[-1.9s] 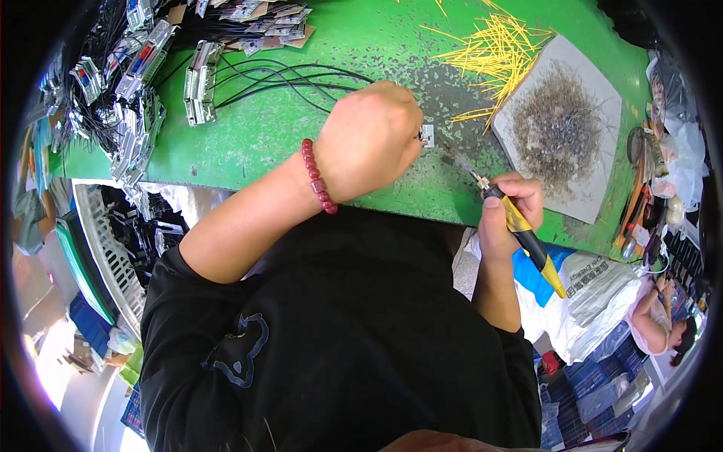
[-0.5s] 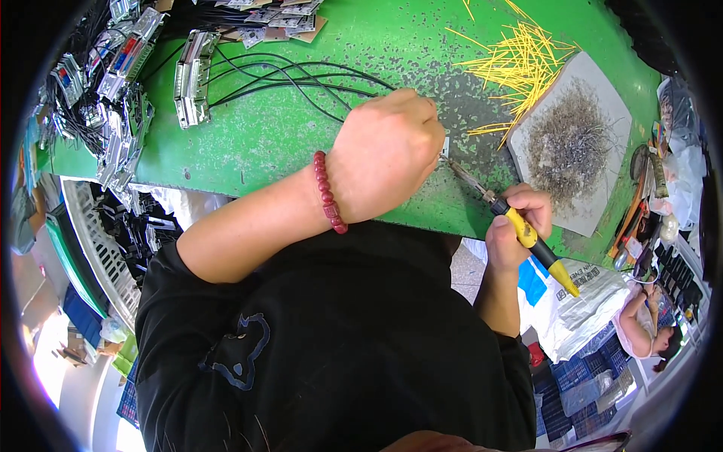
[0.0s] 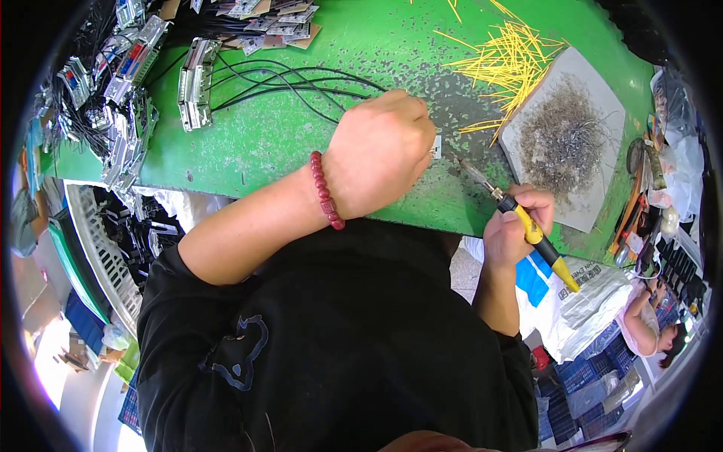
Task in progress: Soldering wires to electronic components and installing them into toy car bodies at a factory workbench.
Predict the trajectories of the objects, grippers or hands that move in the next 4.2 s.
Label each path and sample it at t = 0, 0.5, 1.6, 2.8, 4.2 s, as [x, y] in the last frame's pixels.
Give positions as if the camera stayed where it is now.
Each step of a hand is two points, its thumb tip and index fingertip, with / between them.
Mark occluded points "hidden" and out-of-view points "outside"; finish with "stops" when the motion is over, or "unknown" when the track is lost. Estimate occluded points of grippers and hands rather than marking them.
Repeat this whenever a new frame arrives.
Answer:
yellow and black soldering iron: [525, 224] [516, 230] [516, 230] [503, 230] [492, 233]
right hand: [505, 210]/[521, 198] [486, 213]/[507, 200] [489, 208]/[508, 202] [479, 214]/[493, 203] [469, 223]/[487, 209]

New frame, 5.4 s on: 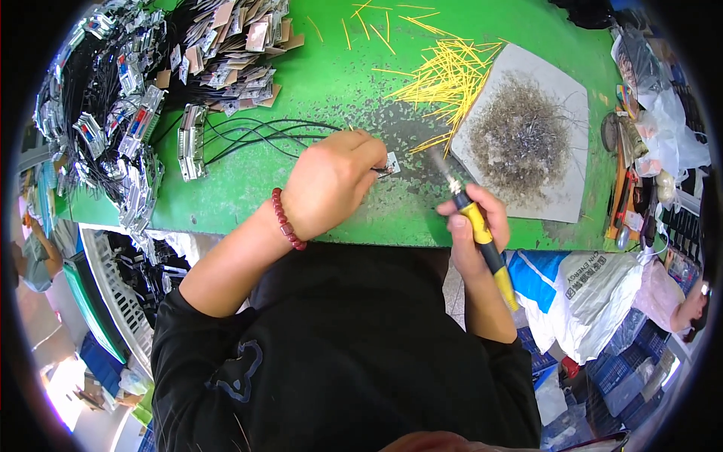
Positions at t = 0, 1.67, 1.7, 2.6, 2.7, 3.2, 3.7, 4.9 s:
yellow and black soldering iron: [477, 224] [419, 194] [419, 194] [477, 238] [474, 237] [474, 242] [469, 241] [480, 229]
small white circuit board: [392, 164] [392, 179] stops
left hand: [371, 174]/[377, 164] [368, 196]/[370, 193] [370, 194]/[370, 192] [376, 188]/[372, 190] [374, 191]/[372, 192] [371, 190]/[371, 194] [377, 189]/[372, 192] [376, 185]/[370, 187]
right hand: [450, 217]/[466, 186] [394, 194]/[392, 167] [393, 194]/[391, 167] [458, 227]/[462, 210] [453, 226]/[460, 210] [451, 230]/[459, 218] [443, 228]/[452, 218] [463, 216]/[472, 199]

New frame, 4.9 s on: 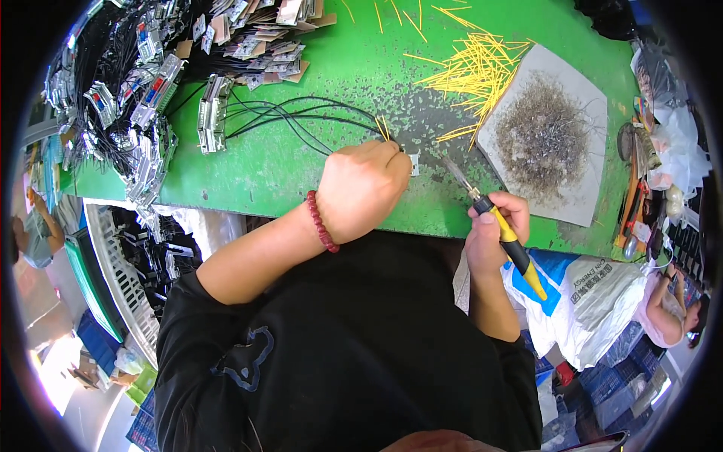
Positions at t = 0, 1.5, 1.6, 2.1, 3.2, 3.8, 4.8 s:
yellow and black soldering iron: [500, 225] [556, 133] [563, 158] [582, 205] [460, 48] [463, 208] [475, 218]
black SWAT toy car body: hidden outside [538, 16] [552, 51] [349, 74] [349, 90] [349, 90]
bunch of black wires with chrome lights: [279, 111] [194, 131] [194, 131] [194, 131] [214, 122] stops
left hand: [399, 172]/[394, 174] [354, 103]/[374, 85] [390, 156]/[408, 146] [571, 77]/[619, 54] [404, 174]/[406, 170] [410, 186]/[407, 179] [411, 184]/[401, 179]
right hand: [485, 211]/[494, 195] [517, 114]/[567, 98] [510, 123]/[577, 111] [497, 175]/[598, 162] [429, 39]/[436, 39] [426, 184]/[444, 172] [435, 188]/[455, 181]

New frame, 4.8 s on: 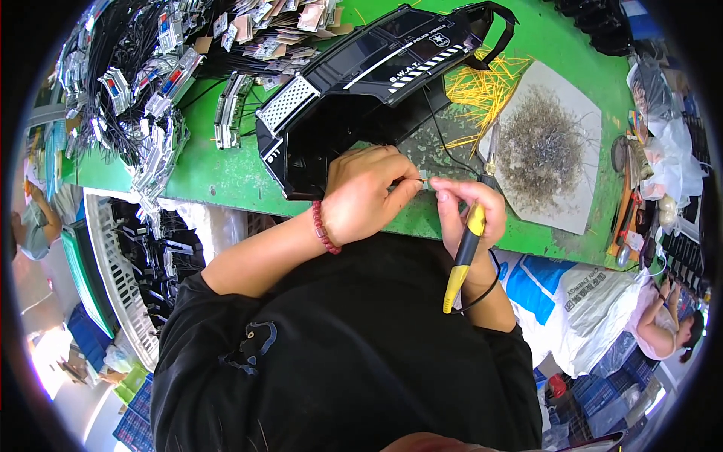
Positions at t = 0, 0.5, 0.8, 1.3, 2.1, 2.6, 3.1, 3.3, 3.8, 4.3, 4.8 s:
yellow and black soldering iron: [476, 219] [476, 219] [471, 214] [463, 216] [462, 204] [470, 212] [444, 202] [439, 203] [439, 204] [580, 231] [577, 206]
left hand: [416, 186]/[407, 181] [416, 183]/[406, 180] [416, 185]/[407, 182] [413, 184]/[407, 180] [413, 185]/[405, 182] [412, 182]/[406, 179] [412, 180]/[408, 177] [409, 180]/[406, 178] [410, 176]/[402, 178] stops
right hand: [438, 191]/[458, 184] [437, 193]/[456, 185] [436, 190]/[452, 180] [431, 195]/[441, 184] [426, 182]/[443, 171] [436, 185]/[450, 177] [423, 195]/[425, 174] [424, 194]/[430, 173] [424, 193]/[429, 170] [586, 213]/[579, 190] [568, 183]/[572, 180]

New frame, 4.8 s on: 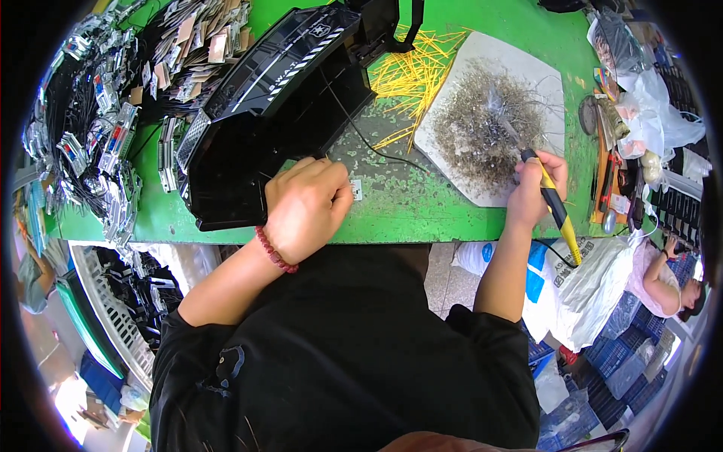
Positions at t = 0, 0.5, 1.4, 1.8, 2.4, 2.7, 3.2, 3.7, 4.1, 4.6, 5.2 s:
yellow and black soldering iron: [543, 180] [490, 216] [441, 232] [449, 231] [446, 227] [437, 227] [446, 229] stops
black SWAT toy car body: [280, 106] [280, 106] [276, 113] [274, 113] [272, 116] stops
right hand: [530, 157]/[534, 153] [473, 196]/[480, 188] [417, 222]/[428, 211] [427, 220]/[436, 208] [420, 218]/[431, 207] [411, 218]/[421, 207] [425, 219]/[435, 210] [423, 220]/[432, 208] [419, 218]/[429, 207] [421, 216]/[430, 203] [424, 217]/[433, 203]

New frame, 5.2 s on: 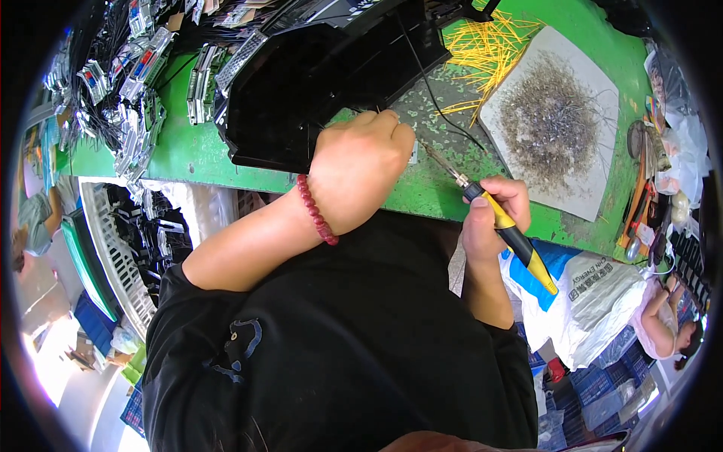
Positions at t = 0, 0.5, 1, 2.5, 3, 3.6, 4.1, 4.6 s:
yellow and black soldering iron: [497, 212] [495, 207] [501, 209] [468, 199] [440, 196] [520, 193] [510, 192] [508, 191]
right hand: [475, 197]/[485, 184] [472, 190]/[480, 182] [483, 192]/[488, 180] [445, 179]/[447, 168] [428, 186]/[420, 179] [517, 202]/[513, 136] [484, 174]/[492, 170] [483, 174]/[491, 170]

